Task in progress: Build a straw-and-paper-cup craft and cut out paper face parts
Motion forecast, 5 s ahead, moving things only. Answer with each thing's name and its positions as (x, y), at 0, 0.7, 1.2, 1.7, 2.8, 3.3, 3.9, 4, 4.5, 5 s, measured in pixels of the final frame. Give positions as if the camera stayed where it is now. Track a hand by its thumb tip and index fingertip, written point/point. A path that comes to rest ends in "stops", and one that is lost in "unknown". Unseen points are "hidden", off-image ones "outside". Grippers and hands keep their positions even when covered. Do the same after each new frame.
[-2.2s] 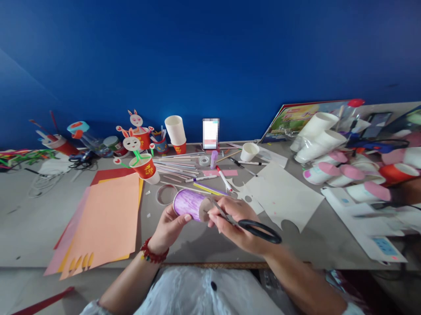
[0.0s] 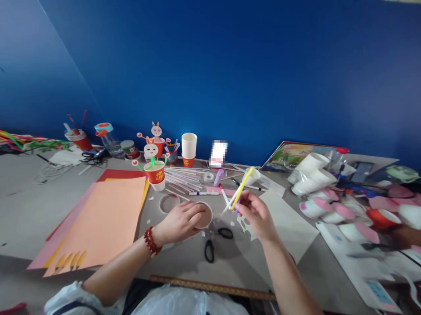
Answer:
purple-colored paper cup: (202, 215) (203, 216) (204, 217) (205, 214) (200, 208) (199, 214) (197, 206) (197, 208) (208, 207) (206, 217)
bundle of purple, yellow and white straws: (238, 191) (233, 203) (213, 210) (223, 207) (212, 219) (211, 228) (259, 208) (259, 208) (232, 199) (251, 200)
left hand: (203, 229)/(206, 220) (203, 230)/(208, 220) (206, 228)/(218, 221) (206, 223)/(211, 220) (200, 212)/(201, 208) (186, 211)/(201, 209) (186, 202)/(195, 196) (187, 202)/(194, 197) (202, 218)/(209, 216) (202, 228)/(200, 195)
right hand: (235, 203)/(236, 202) (235, 209)/(235, 206) (215, 206)/(211, 214) (218, 209)/(216, 209) (211, 228)/(212, 209) (214, 231)/(210, 215) (244, 211)/(236, 211) (248, 206)/(240, 209) (229, 196)/(224, 204) (233, 204)/(230, 208)

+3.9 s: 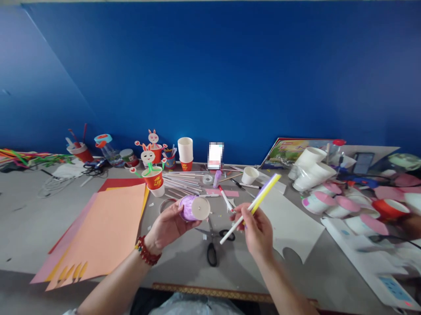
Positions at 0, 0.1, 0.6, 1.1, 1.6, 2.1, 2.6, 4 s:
purple-colored paper cup: (195, 208) (195, 211) (206, 209) (205, 219) stops
bundle of purple, yellow and white straws: (253, 206) (253, 205) (228, 199) (249, 200) (235, 204) (227, 212) (229, 207) (225, 228)
left hand: (183, 205)/(192, 199) (184, 205)/(191, 200) (201, 221)/(208, 218) (202, 231)/(197, 197) stops
right hand: (241, 209)/(234, 211) (244, 205)/(237, 209) (226, 196)/(222, 205) (229, 204)/(228, 208) (225, 203)/(216, 207) (213, 216)/(210, 215) (217, 213)/(214, 215) (213, 223)/(207, 222)

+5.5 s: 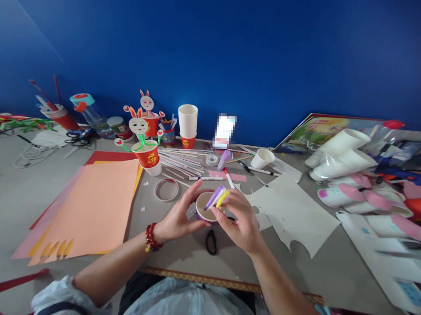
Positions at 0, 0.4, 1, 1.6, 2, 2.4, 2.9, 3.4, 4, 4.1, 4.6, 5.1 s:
bundle of purple, yellow and white straws: (217, 198) (220, 193) (218, 190) (219, 193) (221, 194) (222, 193) (216, 189) (219, 196) (221, 204) stops
left hand: (209, 227)/(201, 181) (209, 226)/(208, 187) (210, 224)/(210, 190) (208, 231)/(207, 189) (209, 233)/(210, 192) (208, 232)/(208, 192) (205, 226)/(203, 189) (207, 229)/(205, 191) (206, 229)/(205, 191) (209, 232)/(206, 191) (212, 230)/(208, 195) (211, 229)/(208, 195)
right hand: (216, 206)/(214, 210) (217, 201)/(212, 202) (215, 198)/(208, 202) (215, 203)/(207, 204) (219, 205)/(209, 205) (223, 202)/(209, 199) (209, 223)/(207, 194) (218, 208)/(207, 203) (214, 210)/(207, 207) (214, 210)/(207, 207) (214, 209)/(207, 207) (213, 210)/(210, 211)

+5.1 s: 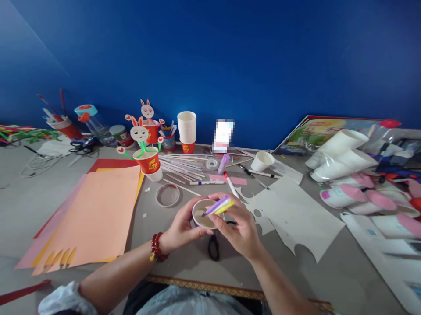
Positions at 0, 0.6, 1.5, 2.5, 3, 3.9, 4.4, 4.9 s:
purple-colored paper cup: (205, 215) (206, 216) (208, 224) (210, 231) (210, 222) (208, 218) (206, 217) (204, 221)
bundle of purple, yellow and white straws: (219, 207) (220, 206) (231, 217) (228, 214) (234, 209) (218, 200) (213, 200) (211, 203)
left hand: (212, 234)/(208, 200) (213, 235)/(209, 201) (218, 245)/(217, 207) (218, 251)/(220, 216) (217, 246)/(217, 207) (212, 235)/(209, 208) (211, 232)/(206, 209) (204, 239)/(203, 212)
right hand: (213, 214)/(210, 216) (214, 213)/(208, 211) (208, 216)/(203, 208) (208, 217)/(203, 217) (212, 210)/(214, 193) (217, 207)/(216, 205) (220, 203)/(217, 204) (224, 219)/(216, 221)

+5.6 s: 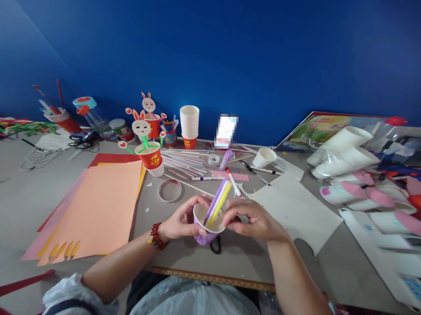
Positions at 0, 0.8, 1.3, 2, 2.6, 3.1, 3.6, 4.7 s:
purple-colored paper cup: (208, 224) (207, 224) (207, 222) (213, 223) (199, 206) (196, 210) (200, 206) (205, 208)
black-handled scissors: (216, 244) (216, 244) (216, 244) (216, 244) (214, 233) (217, 238) (263, 227) (242, 217)
bundle of purple, yellow and white straws: (218, 202) (211, 196) (207, 195) (218, 199) (200, 181) (197, 183) (198, 179) (191, 182)
left hand: (206, 237)/(208, 210) (202, 225)/(205, 202) (202, 227)/(205, 202) (213, 242)/(214, 194) (206, 213)/(196, 191) (195, 203)/(195, 196) (210, 213)/(197, 197) (203, 200)/(202, 206)
right hand: (227, 223)/(224, 229) (225, 216)/(223, 220) (227, 208)/(221, 211) (222, 202)/(220, 202) (229, 225)/(220, 217) (229, 226)/(214, 220) (250, 204)/(245, 201) (229, 206)/(222, 205)

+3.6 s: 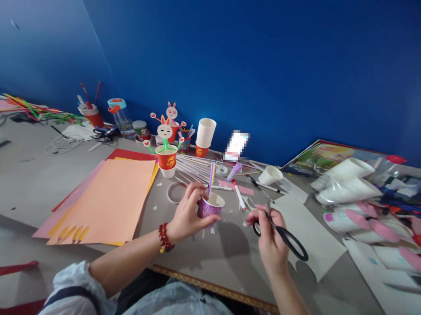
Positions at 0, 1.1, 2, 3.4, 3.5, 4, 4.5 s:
black-handled scissors: (275, 229) (254, 226) (248, 233) (247, 232) (247, 232) (248, 232) (244, 238)
bundle of purple, yellow and white straws: (211, 184) (204, 186) stops
left hand: (220, 217)/(208, 200) (213, 204)/(211, 210) (212, 207)/(212, 210) (214, 207)/(215, 211) (214, 207)/(215, 210) (213, 207)/(215, 210) (212, 207)/(212, 212)
right hand: (258, 214)/(253, 211) (238, 214)/(231, 212) (229, 219)/(226, 217) (230, 219)/(226, 219) (230, 219)/(226, 219) (228, 217)/(224, 213) (227, 223)/(221, 224)

